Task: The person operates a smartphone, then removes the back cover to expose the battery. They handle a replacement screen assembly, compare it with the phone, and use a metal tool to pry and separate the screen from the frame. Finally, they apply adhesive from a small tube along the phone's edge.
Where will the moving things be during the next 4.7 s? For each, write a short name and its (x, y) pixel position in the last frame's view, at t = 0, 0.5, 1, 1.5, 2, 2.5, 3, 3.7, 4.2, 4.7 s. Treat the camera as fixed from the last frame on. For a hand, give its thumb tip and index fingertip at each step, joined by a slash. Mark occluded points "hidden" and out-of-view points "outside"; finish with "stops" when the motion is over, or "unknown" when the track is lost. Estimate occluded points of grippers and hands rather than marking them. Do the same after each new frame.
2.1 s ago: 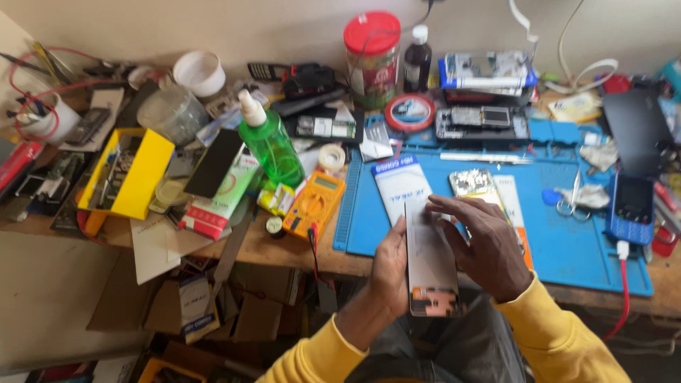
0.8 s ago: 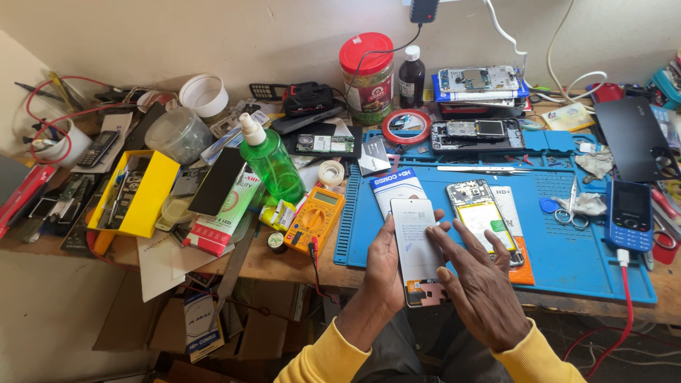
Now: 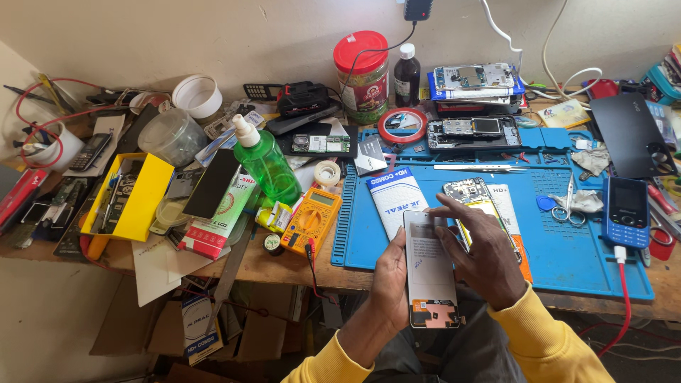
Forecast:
replacement screen assembly with silver back: (430, 268) (424, 239) (422, 198) (421, 199) (420, 199) (420, 200) (416, 202) stops
clear protective film with printed text: (428, 253) (423, 227) (420, 188) (419, 190) (419, 189) (418, 191) (416, 192) (419, 195) (464, 195) (485, 186)
left hand: (401, 229)/(439, 222) (393, 202)/(430, 198) (389, 164)/(429, 159) (384, 166)/(428, 160) (382, 167)/(427, 160) (381, 167)/(427, 160) (376, 173)/(420, 163) (380, 172)/(419, 163) (376, 167)/(416, 156) (374, 166)/(416, 155)
right hand: (439, 231)/(441, 194) (446, 222)/(446, 187) (441, 225)/(435, 211) (417, 225)/(416, 214) (418, 225)/(413, 215) (415, 224)/(414, 215) (413, 227)/(411, 217) (425, 212)/(431, 206) (470, 181)/(475, 180) (487, 183)/(490, 180)

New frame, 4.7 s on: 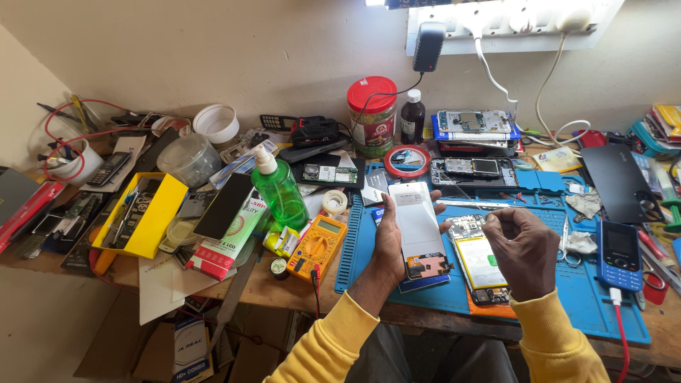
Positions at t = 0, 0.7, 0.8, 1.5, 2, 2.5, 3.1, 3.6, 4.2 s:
replacement screen assembly with silver back: (418, 230) (418, 235) (417, 237) (408, 239) (389, 240) (435, 240) (462, 231) (454, 232) (403, 243)
clear protective film with printed text: (486, 221) (497, 214) (503, 207) hidden hidden hidden hidden hidden hidden
left hand: (382, 196)/(421, 188) (384, 193)/(427, 193) (384, 196)/(424, 195) (395, 195)/(433, 193) (387, 200)/(419, 199) (396, 196)/(446, 192) (451, 267)/(450, 264) (440, 260)/(444, 266) (369, 259)/(365, 238)
right hand: (488, 219)/(491, 216) (501, 209)/(500, 210) (508, 203)/(507, 204) outside outside (468, 301)/(483, 265) (475, 271)/(484, 244) (477, 271)/(477, 247) (427, 262)/(428, 238)

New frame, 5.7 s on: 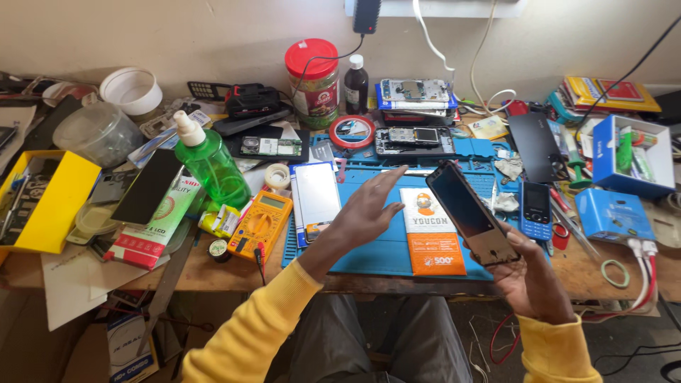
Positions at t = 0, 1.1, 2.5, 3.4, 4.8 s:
opened smartphone frame with battery: (471, 214) (485, 228) (409, 214) (410, 220) (416, 216)
orange and white screen box: (431, 231) (429, 238) (414, 234) (401, 204) (401, 204)
metal tweezers: (417, 172) (417, 172) (417, 172) (417, 172) (438, 252)
left hand: (404, 211)/(404, 169) (410, 223)/(418, 170) (383, 241)/(383, 197) (365, 264)/(352, 215) (394, 261)/(366, 200)
right hand: (513, 237)/(486, 221) (534, 244)/(501, 234) (441, 264)/(468, 206) (521, 237)/(525, 227) (413, 233)/(411, 219)

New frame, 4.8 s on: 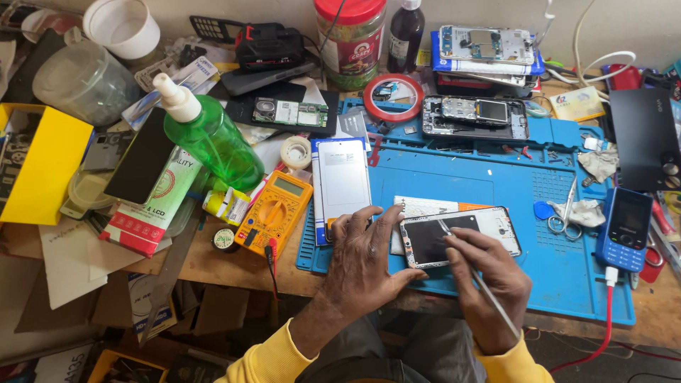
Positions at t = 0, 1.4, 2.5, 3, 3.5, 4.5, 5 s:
metal tweezers: (480, 281) (469, 277) (490, 272) (524, 267) (546, 255) (546, 277) (572, 331)
left hand: (422, 281)/(397, 205) (419, 281)/(395, 214) (416, 276)/(395, 211) (414, 275)/(393, 212) (415, 276)/(397, 212) (413, 277)/(396, 214) (485, 270)/(489, 267)
right hand: (452, 254)/(452, 236) (439, 248)/(438, 229) (462, 241)/(462, 223) (491, 231)/(496, 215) (513, 227)/(522, 212) (520, 244)/(533, 227) (540, 304)/(559, 278)

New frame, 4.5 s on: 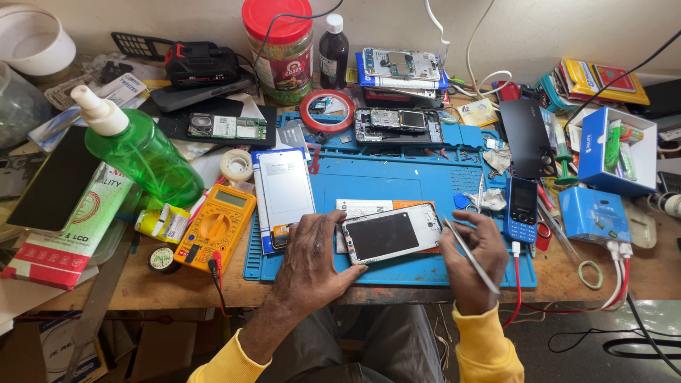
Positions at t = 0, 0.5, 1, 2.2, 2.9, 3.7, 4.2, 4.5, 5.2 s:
metal tweezers: (471, 256) (493, 296) (507, 304) (474, 291) (475, 292) (472, 290) (471, 290) (472, 291) (467, 287)
left hand: (362, 272)/(341, 214) (422, 254)/(425, 251) (398, 295)/(380, 308) (378, 268)/(365, 205) stops
right hand: (449, 232)/(458, 215) (468, 278)/(480, 254) (479, 284)/(491, 259) (452, 262)/(462, 246) (455, 261)/(465, 247) (451, 262)/(462, 247) (451, 260)/(463, 246) (452, 261)/(465, 245) (447, 257)/(459, 243)

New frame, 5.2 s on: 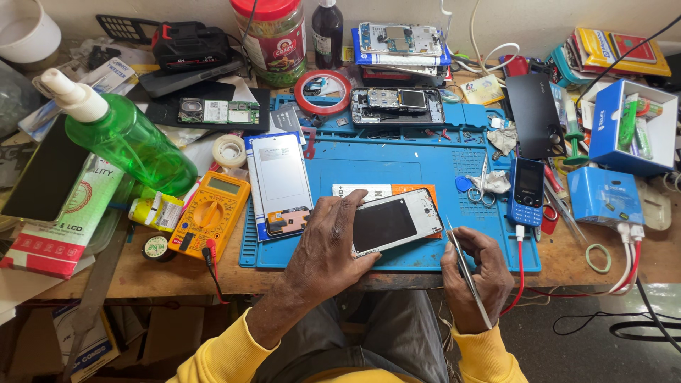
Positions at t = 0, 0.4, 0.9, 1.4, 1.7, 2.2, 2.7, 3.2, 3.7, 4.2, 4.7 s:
opened smartphone frame with battery: (394, 222) (394, 223) (393, 223) (392, 220) (385, 217) (363, 192) (365, 195) (365, 195) (365, 196) (365, 196) (371, 201)
metal tweezers: (469, 274) (467, 273) (464, 266) (478, 259) (488, 231) (472, 195) (457, 193) (446, 199) (440, 183) (442, 199) (449, 187)
left hand: (377, 258)/(363, 193) (377, 259)/(363, 193) (377, 259)/(363, 194) (377, 258)/(361, 193) (377, 249)/(353, 183) (354, 219)/(325, 158) (354, 220)/(327, 164) (358, 223)/(330, 164) (358, 223)/(331, 162) (361, 227)/(332, 166) (367, 237)/(341, 168)
right hand: (449, 244)/(461, 230) (449, 244)/(461, 229) (445, 239)/(459, 222) (452, 230)/(467, 210) (448, 212)/(453, 195) (426, 194)/(428, 184) (421, 195)/(418, 182) (417, 205)/(415, 193) (414, 194)/(416, 188) (416, 216)/(419, 211) (421, 202)/(423, 199)

